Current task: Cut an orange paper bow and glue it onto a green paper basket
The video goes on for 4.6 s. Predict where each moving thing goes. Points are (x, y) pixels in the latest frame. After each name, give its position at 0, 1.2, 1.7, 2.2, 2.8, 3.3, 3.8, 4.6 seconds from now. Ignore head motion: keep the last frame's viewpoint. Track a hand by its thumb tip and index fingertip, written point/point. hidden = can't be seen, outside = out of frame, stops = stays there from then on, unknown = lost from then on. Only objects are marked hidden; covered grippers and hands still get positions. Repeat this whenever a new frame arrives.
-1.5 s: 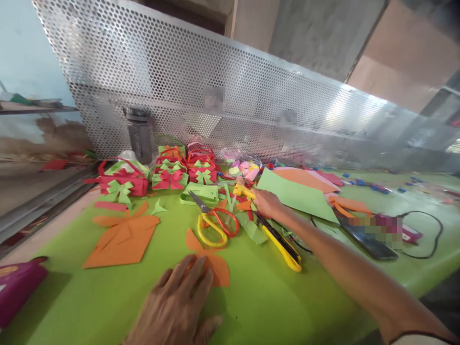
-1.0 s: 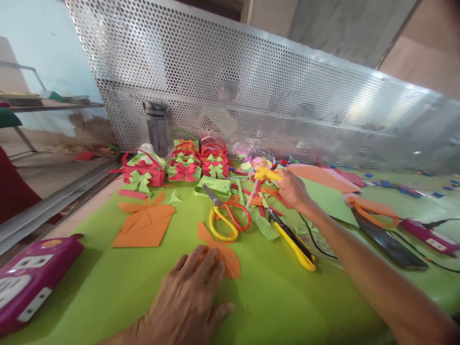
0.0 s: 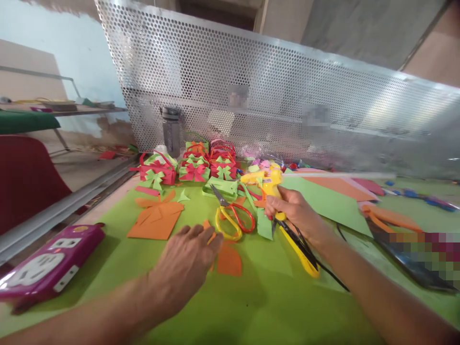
yellow hot glue gun: (267, 181) (280, 184) (287, 179) (284, 188) (271, 196) (260, 209) (338, 173) (244, 201)
orange paper bow: (224, 251) (224, 251) (224, 251) (224, 251) (224, 251) (224, 251) (224, 251) (238, 231)
left hand: (207, 246)/(218, 244) (244, 186)/(243, 189) (248, 178)/(244, 172) (240, 253)/(240, 249) (221, 218)/(229, 224) (228, 212)/(231, 218) (184, 273)/(175, 294) (249, 327)/(244, 251)
right hand: (264, 198)/(268, 203) (276, 201)/(274, 206) (284, 196)/(276, 199) (275, 201)/(282, 212) (259, 213)/(264, 216) (252, 224)/(256, 230) (305, 189)/(291, 193) (246, 218)/(241, 198)

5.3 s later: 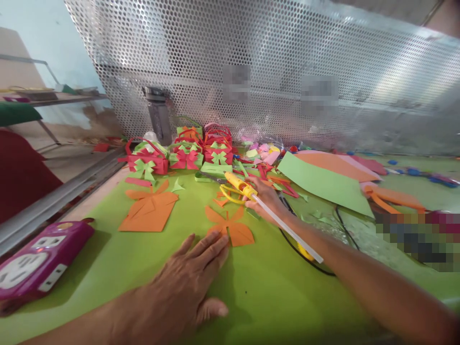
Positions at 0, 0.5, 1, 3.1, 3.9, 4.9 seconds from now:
yellow hot glue gun: (241, 187) (264, 175) (257, 201) hidden (258, 228) (255, 229)
orange paper bow: (229, 226) (219, 233) stops
left hand: (226, 315)/(237, 247) (214, 322)/(228, 254) (229, 315)/(222, 254) (226, 327)/(224, 254) stops
right hand: (248, 202)/(242, 182) (251, 194)/(252, 191) (251, 219)/(254, 221) unknown

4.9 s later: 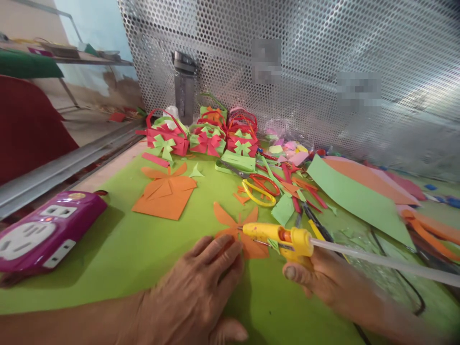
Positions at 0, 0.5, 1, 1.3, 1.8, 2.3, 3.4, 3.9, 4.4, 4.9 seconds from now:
yellow hot glue gun: (285, 239) (285, 236) (288, 240) (285, 239) (288, 239) (286, 242) (287, 241) (297, 231) (323, 190) (301, 202)
left hand: outside/(246, 261) outside/(245, 260) outside/(245, 262) outside/(245, 259) outside/(247, 261) outside/(245, 260) outside/(245, 260) outside/(243, 260) (234, 304)/(243, 261) (239, 303)/(236, 265)
right hand: (281, 267)/(292, 275) (279, 263)/(290, 276) (281, 263)/(283, 263) (278, 264)/(275, 251) (281, 262)/(277, 251) (278, 265)/(275, 251) (278, 265)/(274, 249) (289, 254)/(290, 260) (319, 203)/(328, 186) (313, 210)/(307, 196)

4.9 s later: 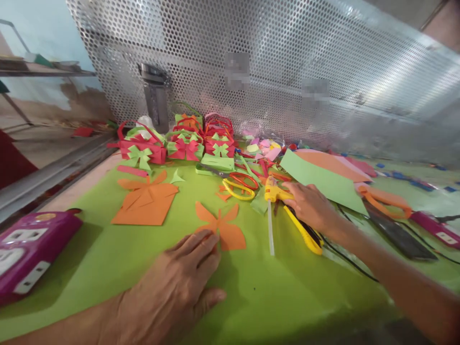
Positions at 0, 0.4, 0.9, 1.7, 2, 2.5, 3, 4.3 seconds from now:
left hand: (225, 288)/(221, 257) (230, 291)/(223, 256) (228, 293)/(222, 261) (227, 296)/(222, 257) (228, 297)/(223, 259) (229, 296)/(223, 258) (228, 279)/(219, 261) (218, 245)/(218, 236)
right hand: (287, 197)/(281, 187) (250, 208)/(243, 205) (239, 217)/(238, 212) (231, 217)/(225, 218) (232, 225)/(219, 228) (226, 222)/(229, 222) stops

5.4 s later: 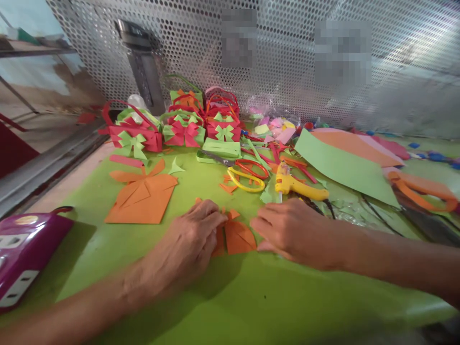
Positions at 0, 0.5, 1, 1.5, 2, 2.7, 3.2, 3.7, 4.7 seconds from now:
left hand: (212, 225)/(230, 226) (214, 224)/(230, 225) (211, 227)/(227, 230) (211, 226)/(227, 231) (209, 230)/(230, 226) (208, 230)/(226, 229) (208, 236)/(221, 242) (217, 245)/(222, 249) (225, 255)/(224, 235)
right hand: (260, 241)/(264, 235) (257, 228)/(251, 227) (244, 226)/(238, 228) (237, 224)/(241, 229) (239, 222)/(243, 229) (238, 221)/(242, 228) (238, 219)/(244, 227) (234, 218)/(244, 225) (236, 217)/(247, 224)

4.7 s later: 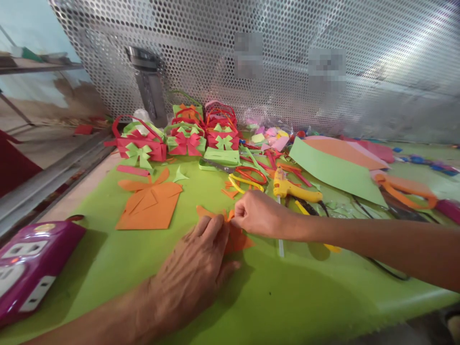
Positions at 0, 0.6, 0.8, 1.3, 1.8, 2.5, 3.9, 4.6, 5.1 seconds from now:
orange paper bow: (229, 228) (230, 227) (231, 226) (229, 226) (229, 227) (222, 231) (237, 238) (235, 243) (231, 243)
left hand: (231, 256)/(229, 238) (246, 270)/(227, 240) (248, 270)/(227, 240) (252, 270)/(230, 247) (251, 269)/(229, 243) (207, 220)/(213, 221) (212, 221)/(229, 211) (216, 228)/(233, 229) (211, 232)/(230, 233)
right hand: (240, 220)/(251, 226) (244, 206)/(248, 216) (254, 214)/(241, 213) (233, 247)/(229, 222) (231, 255)/(230, 224) (230, 253)/(229, 224) (260, 222)/(256, 223) (248, 211)/(228, 197) (246, 222)/(222, 204)

